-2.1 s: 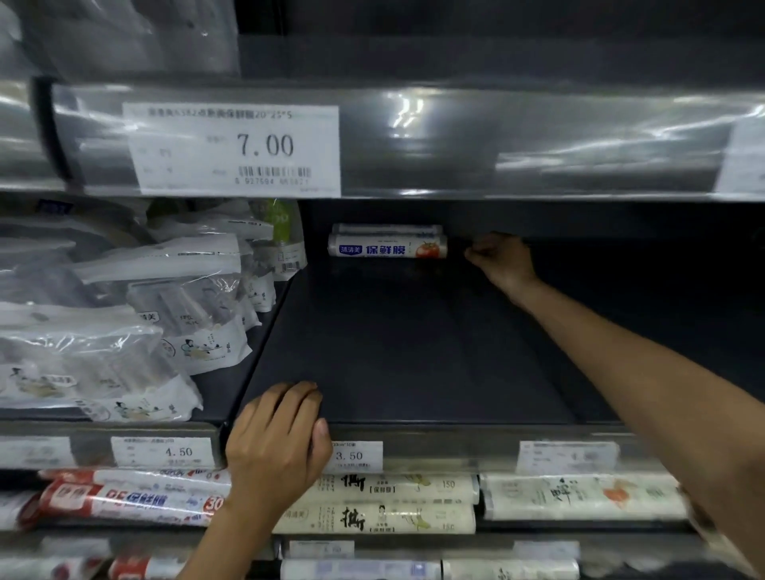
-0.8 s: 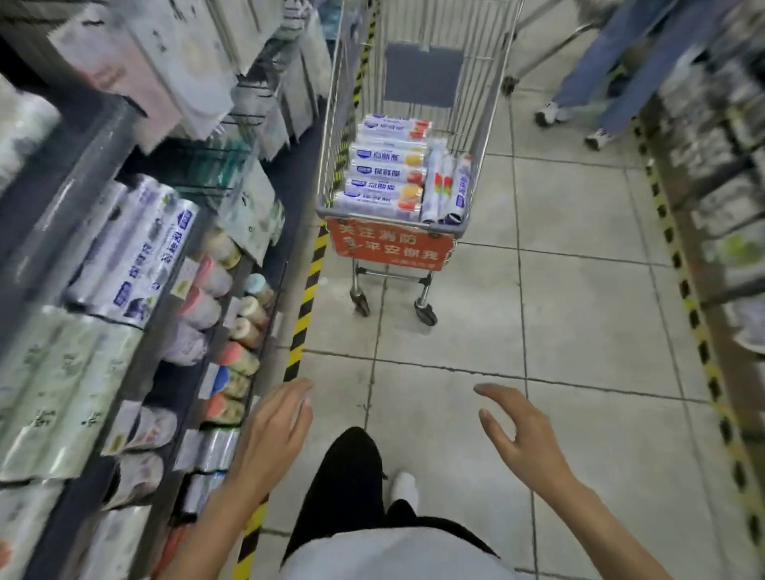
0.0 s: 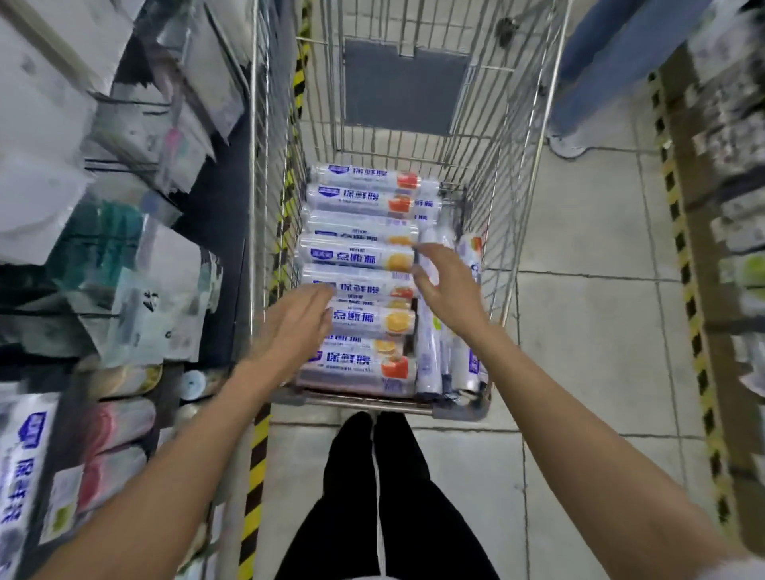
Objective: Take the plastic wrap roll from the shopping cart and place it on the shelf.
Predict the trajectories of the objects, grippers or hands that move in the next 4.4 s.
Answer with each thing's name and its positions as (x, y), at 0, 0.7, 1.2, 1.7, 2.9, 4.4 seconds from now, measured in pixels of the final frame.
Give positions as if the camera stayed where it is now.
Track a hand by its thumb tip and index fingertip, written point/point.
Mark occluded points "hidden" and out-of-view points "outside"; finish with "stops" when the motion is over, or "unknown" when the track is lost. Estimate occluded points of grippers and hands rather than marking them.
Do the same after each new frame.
plastic wrap roll with tomato label: (359, 287) (360, 282) (193, 409) hidden hidden hidden
plastic wrap roll with tomato label: (373, 178) (368, 175) (272, 282) hidden hidden hidden
left hand: (327, 309)/(328, 296) (349, 296)/(336, 269) (221, 419)/(212, 415) unknown
right hand: (415, 266)/(415, 249) (365, 210)/(374, 190) (287, 304)/(297, 303) unknown

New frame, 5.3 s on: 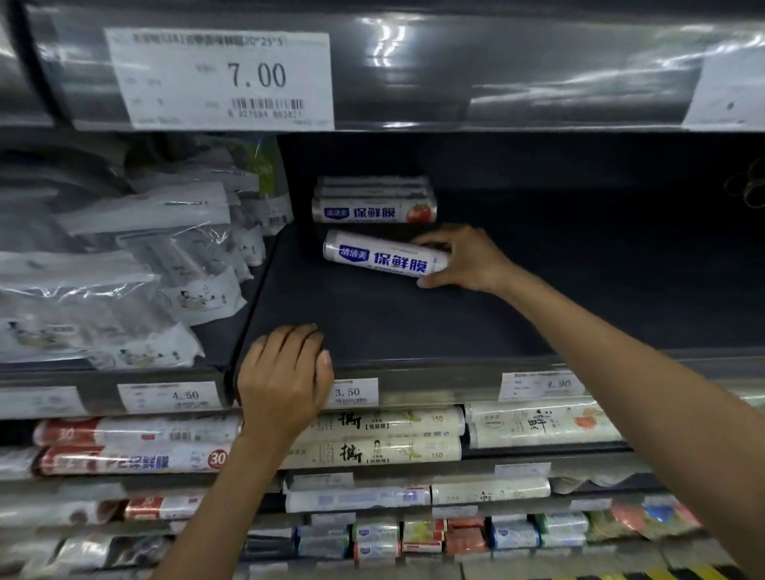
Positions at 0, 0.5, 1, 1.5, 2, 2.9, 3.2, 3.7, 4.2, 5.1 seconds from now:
plastic wrap roll with tomato label: (392, 257) (395, 238) (376, 223) (378, 222) (386, 221) stops
left hand: (317, 338)/(313, 331) (317, 341)/(313, 331) (318, 341)/(314, 331) (317, 341)/(315, 332) (367, 367)/(364, 355) outside outside outside outside outside
right hand: (418, 287)/(411, 242) (440, 262)/(441, 233) (426, 242)/(433, 216) (428, 238)/(433, 211) (606, 353)/(604, 325) unknown

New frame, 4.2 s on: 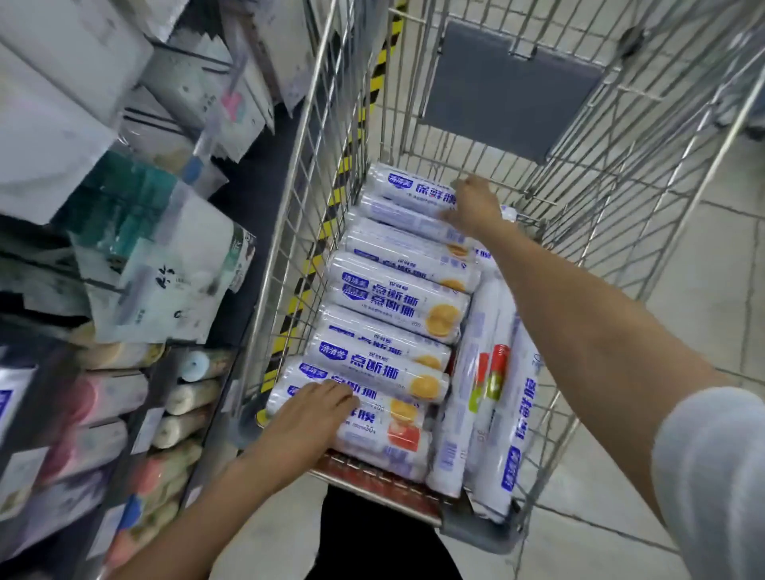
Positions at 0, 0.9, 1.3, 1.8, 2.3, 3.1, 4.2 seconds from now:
plastic wrap roll with tomato label: (353, 421) outside hidden hidden hidden hidden hidden
plastic wrap roll with tomato label: (430, 195) outside hidden hidden hidden hidden hidden
left hand: (314, 459)/(352, 416) outside unknown
right hand: (438, 211)/(455, 192) outside unknown

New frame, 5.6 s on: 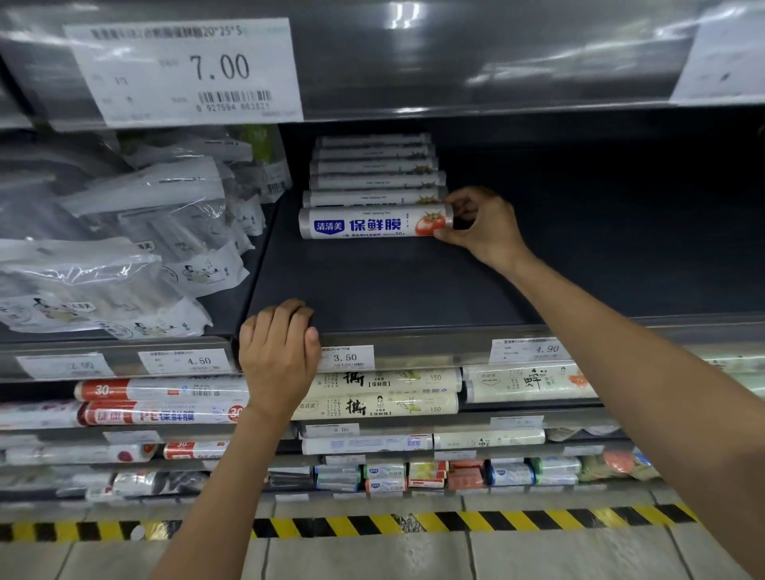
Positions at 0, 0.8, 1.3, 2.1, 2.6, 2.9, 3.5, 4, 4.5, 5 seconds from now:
plastic wrap roll with tomato label: hidden hidden outside outside outside outside outside outside hidden (453, 417)
plastic wrap roll with tomato label: hidden hidden outside outside outside outside hidden outside outside (720, 444)
left hand: (306, 313)/(302, 307) outside outside outside outside outside outside outside unknown
right hand: (433, 237)/(445, 205) outside unknown

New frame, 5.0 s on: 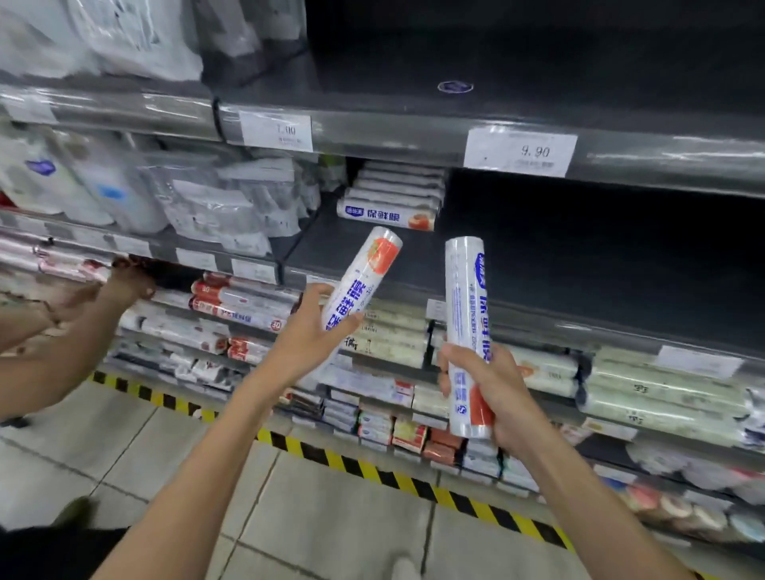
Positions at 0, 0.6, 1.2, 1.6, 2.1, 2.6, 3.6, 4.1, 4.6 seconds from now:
plastic wrap roll with tomato label: (353, 299) (387, 238) (391, 230) stops
plastic wrap roll with tomato label: (469, 337) (430, 282) (416, 285) (414, 272) (374, 254) (375, 242) (364, 239) stops
left hand: (359, 309)/(336, 288) (376, 244)/(381, 218) (373, 234)/(375, 211) (364, 228)/(358, 198) (312, 255)/(313, 255) stops
right hand: (434, 351)/(440, 348) (411, 289)/(417, 286) (402, 293)/(412, 291) (400, 282)/(412, 281) (374, 273)/(383, 245) (419, 267)/(427, 242) (409, 258)/(419, 238) stops

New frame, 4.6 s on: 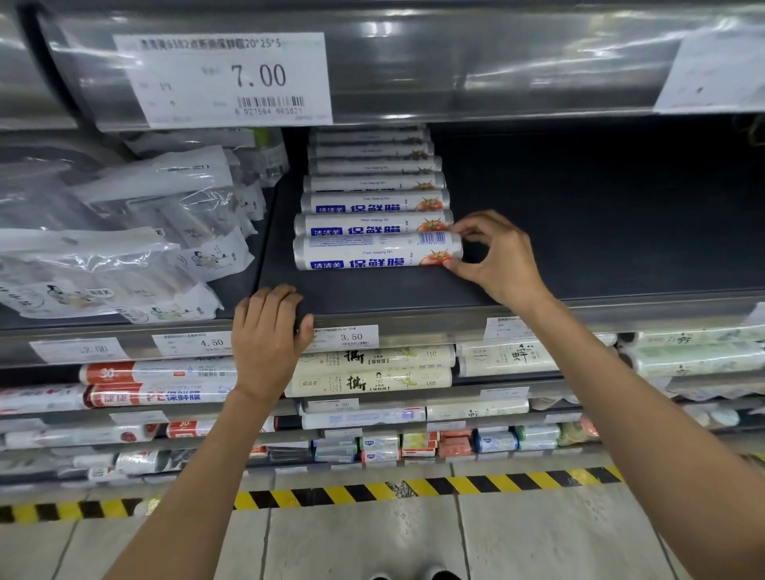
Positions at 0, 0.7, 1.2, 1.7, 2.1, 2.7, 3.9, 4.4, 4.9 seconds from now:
plastic wrap roll with tomato label: (378, 251) (473, 278) stops
left hand: (304, 302)/(291, 296) (759, 571)/(752, 540) outside outside outside outside outside outside outside
right hand: (444, 267)/(450, 232) outside outside outside outside outside outside outside unknown

